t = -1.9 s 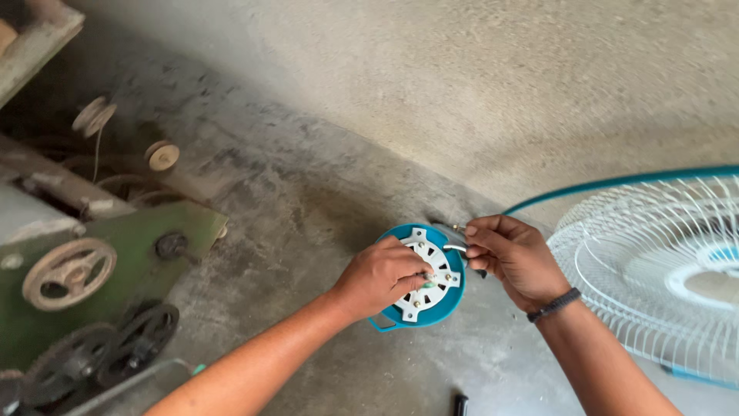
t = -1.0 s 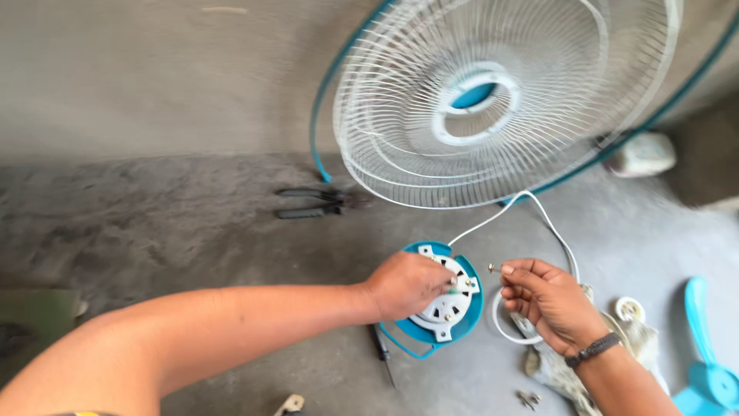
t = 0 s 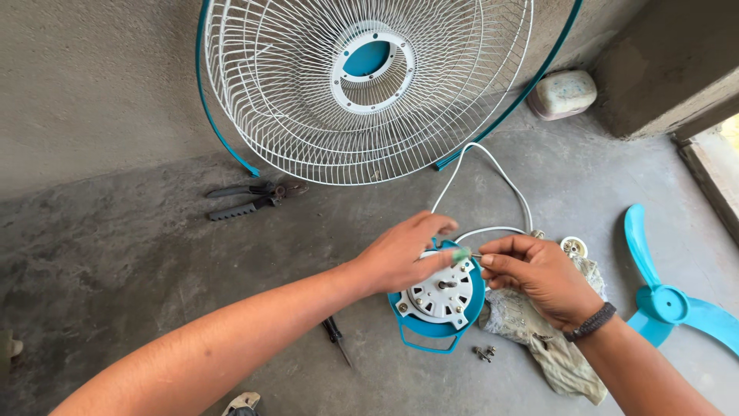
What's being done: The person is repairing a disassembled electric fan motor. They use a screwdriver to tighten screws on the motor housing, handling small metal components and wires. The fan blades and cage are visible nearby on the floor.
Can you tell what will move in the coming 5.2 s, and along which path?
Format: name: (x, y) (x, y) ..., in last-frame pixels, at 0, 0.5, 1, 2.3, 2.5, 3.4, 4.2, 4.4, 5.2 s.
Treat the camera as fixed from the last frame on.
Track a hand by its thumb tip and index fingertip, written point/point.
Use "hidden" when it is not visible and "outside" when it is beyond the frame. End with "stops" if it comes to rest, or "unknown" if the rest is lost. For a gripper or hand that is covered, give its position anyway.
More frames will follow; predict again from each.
small metal bolt: (476, 255) (467, 236) (467, 242) (416, 244) (422, 236) (421, 240) (416, 235) hidden hidden
left hand: (450, 256)/(450, 228) (460, 221)/(452, 244) (466, 224)/(448, 246) (409, 241)/(418, 244) (412, 233)/(418, 236) (418, 230)/(423, 233) (413, 215)/(413, 218) (396, 222)/(396, 220) (406, 231)/(412, 232)
right hand: (491, 257)/(482, 252) (474, 245)/(475, 236) (477, 246)/(472, 237) (421, 260)/(420, 239) (425, 240)/(425, 234) (426, 242)/(423, 229) (443, 235)/(438, 241) (467, 255)/(461, 249) (434, 283)/(437, 279)

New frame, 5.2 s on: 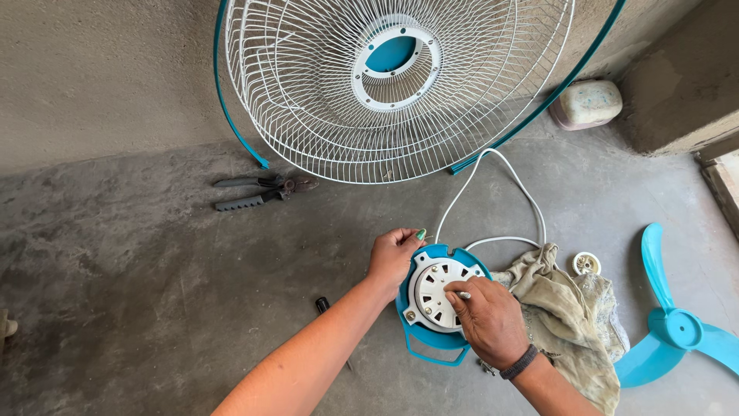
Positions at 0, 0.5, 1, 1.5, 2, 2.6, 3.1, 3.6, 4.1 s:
small metal nut: hidden hidden hidden hidden hidden hidden hidden (454, 251) (431, 254)
left hand: (418, 236)/(424, 238) (407, 241)/(412, 247) (418, 244)/(419, 250) (419, 247)/(421, 257) (427, 247)/(422, 261) (420, 238)/(423, 253) (420, 252)/(422, 257) (411, 252)/(416, 248) (416, 259)/(414, 253)
right hand: (448, 295)/(451, 290) (449, 294)/(450, 288) (449, 295)/(451, 289) (449, 296)/(451, 289) (450, 296)/(452, 289) (450, 297)/(452, 289) (488, 262)/(467, 254) (456, 250)/(439, 242) (437, 249)/(432, 237)

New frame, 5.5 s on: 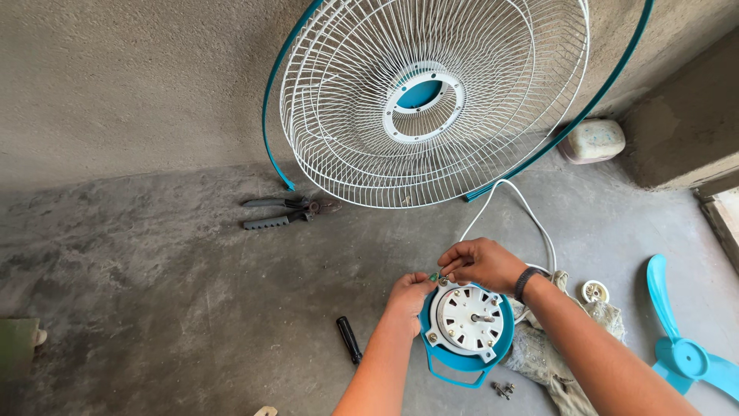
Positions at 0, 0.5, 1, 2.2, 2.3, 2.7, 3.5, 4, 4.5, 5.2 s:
right hand: (453, 277)/(441, 265) (452, 279)/(443, 276) (452, 282)/(439, 279) (448, 287)/(449, 279) (447, 287)/(453, 277) (465, 279)/(456, 277) (458, 276)/(456, 273) (465, 278)/(446, 268) (464, 279)/(455, 282) (464, 276)/(453, 278)

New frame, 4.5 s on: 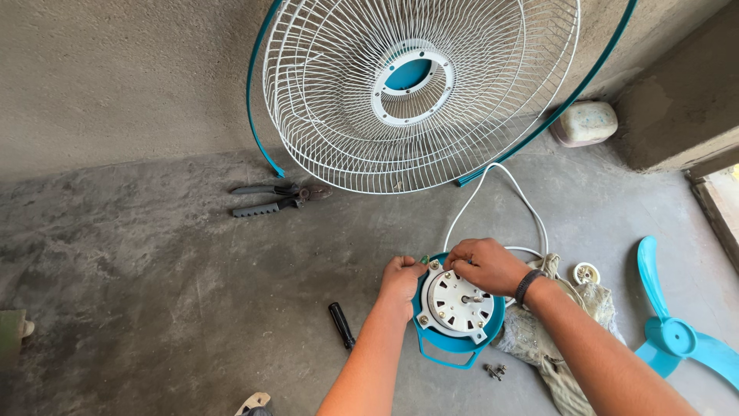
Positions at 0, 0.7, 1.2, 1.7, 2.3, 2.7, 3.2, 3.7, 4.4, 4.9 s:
right hand: (455, 264)/(447, 267) (455, 261)/(445, 263) (460, 260)/(443, 245) (458, 263)/(446, 266) (458, 262)/(447, 267) (460, 259)/(450, 262) (460, 263)/(447, 268) (457, 258)/(438, 247) (458, 261)/(451, 269) (458, 261)/(439, 261)

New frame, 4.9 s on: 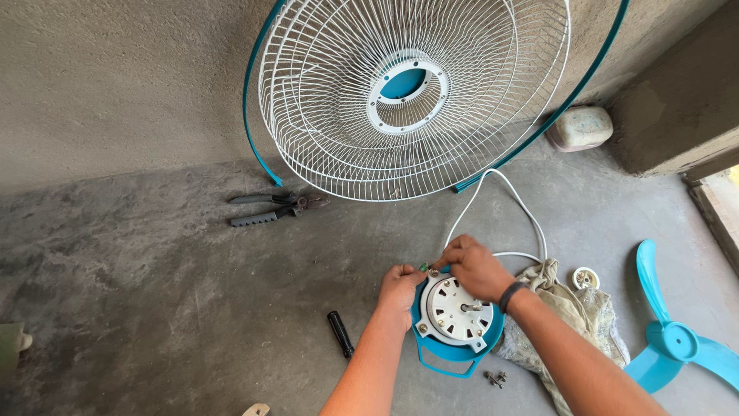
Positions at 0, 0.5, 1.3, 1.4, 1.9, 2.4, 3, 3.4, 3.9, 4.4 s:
right hand: (455, 267)/(436, 267) (457, 267)/(437, 260) (455, 267)/(450, 271) (458, 270)/(435, 262) (448, 267)/(446, 271) (426, 273)/(427, 273) (417, 278)/(426, 282) (423, 273)/(432, 271) (415, 281)/(415, 283) (419, 277)/(424, 277)

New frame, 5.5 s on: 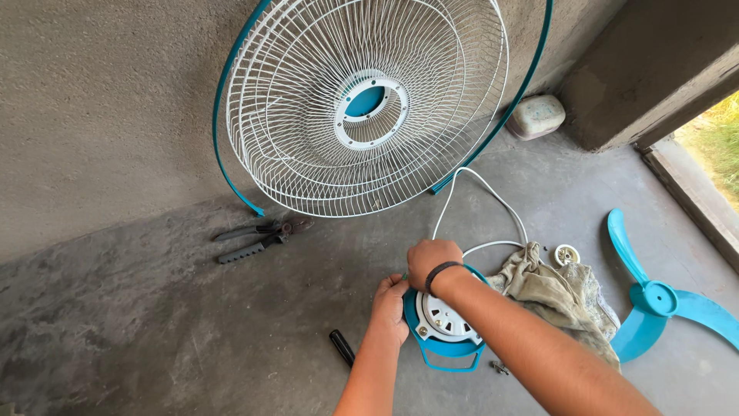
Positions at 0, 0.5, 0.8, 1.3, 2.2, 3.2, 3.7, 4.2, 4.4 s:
fan motor in teal housing: (448, 310) (447, 308) (447, 311) (447, 309) (445, 302) (444, 299) (427, 282) (438, 285) (438, 285)
small bolt with nut: hidden hidden hidden hidden hidden hidden hidden (507, 275) (484, 255)
left hand: (407, 279)/(403, 275) (406, 278)/(404, 276) (406, 280)/(404, 275) (394, 285)/(401, 291) (393, 303)/(401, 315) (412, 314)/(411, 299) (393, 255)/(398, 250) (398, 254)/(391, 251) (444, 255)/(436, 253)
right hand: (413, 277)/(421, 269) (408, 278)/(410, 279) (425, 286)/(423, 277) (407, 281)/(411, 277) (406, 341)/(413, 317) (500, 359)/(500, 340) (508, 358)/(504, 351) (514, 269)/(501, 264) (490, 254)/(475, 246)

